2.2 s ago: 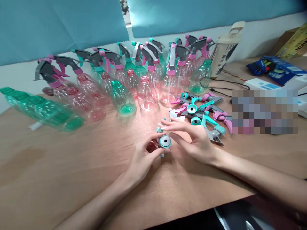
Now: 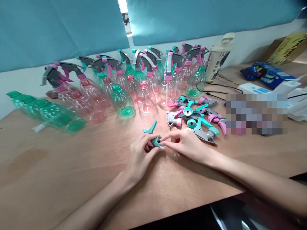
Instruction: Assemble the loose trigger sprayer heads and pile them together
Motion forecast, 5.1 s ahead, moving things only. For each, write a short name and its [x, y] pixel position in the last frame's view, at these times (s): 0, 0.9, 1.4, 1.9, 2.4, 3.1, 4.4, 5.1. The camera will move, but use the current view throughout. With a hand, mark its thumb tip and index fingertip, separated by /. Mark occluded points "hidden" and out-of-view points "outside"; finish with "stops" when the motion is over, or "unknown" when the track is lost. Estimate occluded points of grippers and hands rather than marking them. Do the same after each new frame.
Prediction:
teal and gray sprayer head: [154, 138] [127, 128] [122, 131] stops
pink and gray sprayer head: [174, 121] [174, 121] [176, 121] [153, 135] [145, 136] [144, 136] [147, 137] [146, 135]
left hand: [160, 147]/[161, 139] [139, 137]/[139, 128] [178, 127]/[180, 120] [155, 142]/[153, 135] [153, 140]/[147, 138] [151, 141]/[150, 137] [152, 142]/[151, 138] [153, 141]/[149, 136]
right hand: [161, 143]/[161, 144] [163, 151]/[159, 144] [192, 169]/[187, 167] [171, 140]/[167, 132] [146, 138]/[148, 121] [146, 140]/[143, 128] [151, 138]/[145, 128] [148, 136]/[143, 126]

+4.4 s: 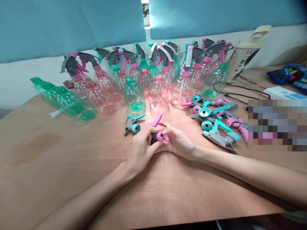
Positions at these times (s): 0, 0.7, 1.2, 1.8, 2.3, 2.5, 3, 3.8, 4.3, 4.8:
white ring gasket: [161, 136] hidden hidden hidden hidden hidden hidden hidden [164, 120] [159, 133]
left hand: [162, 140]/[162, 135] [163, 139]/[160, 133] [162, 140]/[162, 135] [163, 141]/[163, 137] [162, 140]/[162, 135] [162, 140]/[163, 137] [160, 137]/[158, 132] [164, 142]/[162, 138] [169, 140]/[161, 134] [168, 140]/[159, 133]
right hand: [162, 135]/[156, 124] [159, 133]/[154, 122] [160, 136]/[154, 121] [164, 133]/[160, 118] [165, 134]/[165, 124] [164, 134]/[168, 127] [159, 134]/[161, 133] [162, 134]/[160, 137] [169, 122]/[172, 129] [165, 132]/[165, 140]

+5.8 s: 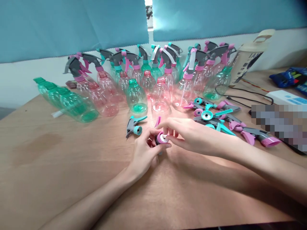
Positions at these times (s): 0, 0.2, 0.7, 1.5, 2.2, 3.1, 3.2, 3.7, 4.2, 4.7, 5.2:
pink and gray sprayer head: [160, 137] [162, 138] [163, 139] [162, 137] [163, 135] [145, 163] [137, 164] [114, 152] [134, 157] [139, 144] [139, 144]
white ring gasket: [164, 138] [165, 139] [165, 141] [164, 140] hidden [149, 161] [143, 160] [119, 157] hidden hidden hidden
left hand: [170, 145]/[163, 136] [171, 145]/[165, 137] [173, 148]/[165, 140] [168, 147]/[165, 142] [168, 145]/[164, 138] [160, 168]/[157, 154] [151, 171]/[149, 157] [118, 161]/[129, 154] [134, 159]/[146, 155] [184, 138]/[189, 132] [206, 116]/[209, 110]
right hand: [167, 135]/[160, 132] [168, 134]/[159, 129] [170, 139]/[159, 132] [169, 141]/[151, 116] [167, 136]/[149, 125] [154, 160]/[146, 152] [151, 163]/[145, 157] [161, 160]/[159, 151] [202, 161]/[200, 150] [247, 157]/[237, 146] [229, 163]/[223, 130]

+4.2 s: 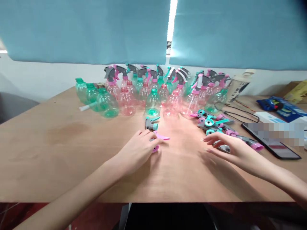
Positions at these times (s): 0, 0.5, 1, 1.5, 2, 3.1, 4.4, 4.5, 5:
pink and gray sprayer head: [157, 142] [164, 133] stops
teal and gray sprayer head: [211, 123] [211, 123] [210, 118] [186, 129] [192, 137] [194, 138] [193, 140] [194, 140] [192, 137]
gray sprayer head with teal collar: [221, 146] [221, 146] [221, 146] [231, 139] [251, 141] stops
white ring gasket: [209, 122] [209, 122] [209, 118] [188, 130] hidden [195, 139] [194, 143] [195, 143] hidden
left hand: [155, 145]/[162, 144] [193, 135]/[197, 131] [209, 121]/[212, 118] [188, 134]/[183, 131] [197, 146]/[195, 138] [198, 144]/[196, 137] [194, 144]/[201, 135] [192, 145]/[201, 135] [191, 142]/[196, 133]
right hand: [208, 149]/[205, 144] [240, 150]/[233, 144] [227, 156]/[223, 132] [226, 150]/[219, 141] [197, 118]/[196, 111] [206, 141]/[199, 125] [195, 143]/[187, 120] [197, 145]/[187, 120] [195, 142]/[189, 117]

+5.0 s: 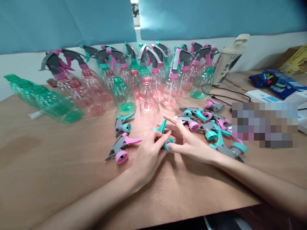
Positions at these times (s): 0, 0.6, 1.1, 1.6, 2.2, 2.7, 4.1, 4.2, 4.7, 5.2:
teal and gray sprayer head: [166, 141] [167, 141] [169, 142] [170, 143] [171, 142] [170, 138] [158, 131] stops
left hand: [167, 146]/[173, 134] [168, 147]/[173, 135] [170, 147]/[174, 139] [171, 149]/[173, 143] [171, 149]/[175, 142] [173, 145]/[177, 137] [159, 136]/[162, 128] stops
right hand: [169, 148]/[161, 116] [168, 141]/[163, 119] [168, 140]/[162, 123] [173, 143]/[162, 125] [178, 142]/[168, 123] [177, 139]/[168, 123] [169, 143]/[167, 141] [170, 151]/[167, 143] [173, 156]/[170, 147] [173, 157]/[174, 148]

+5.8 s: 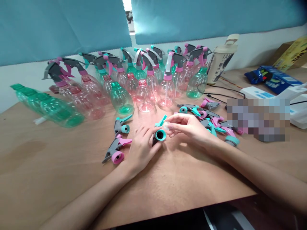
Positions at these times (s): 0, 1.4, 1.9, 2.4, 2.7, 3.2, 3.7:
white ring gasket: [166, 127] [162, 139] stops
right hand: [167, 127]/[165, 125] [169, 140]/[165, 137] [170, 143]/[164, 138] [169, 142]/[164, 137] [167, 142]/[163, 137] [171, 139]/[165, 134] [169, 139]/[164, 136]

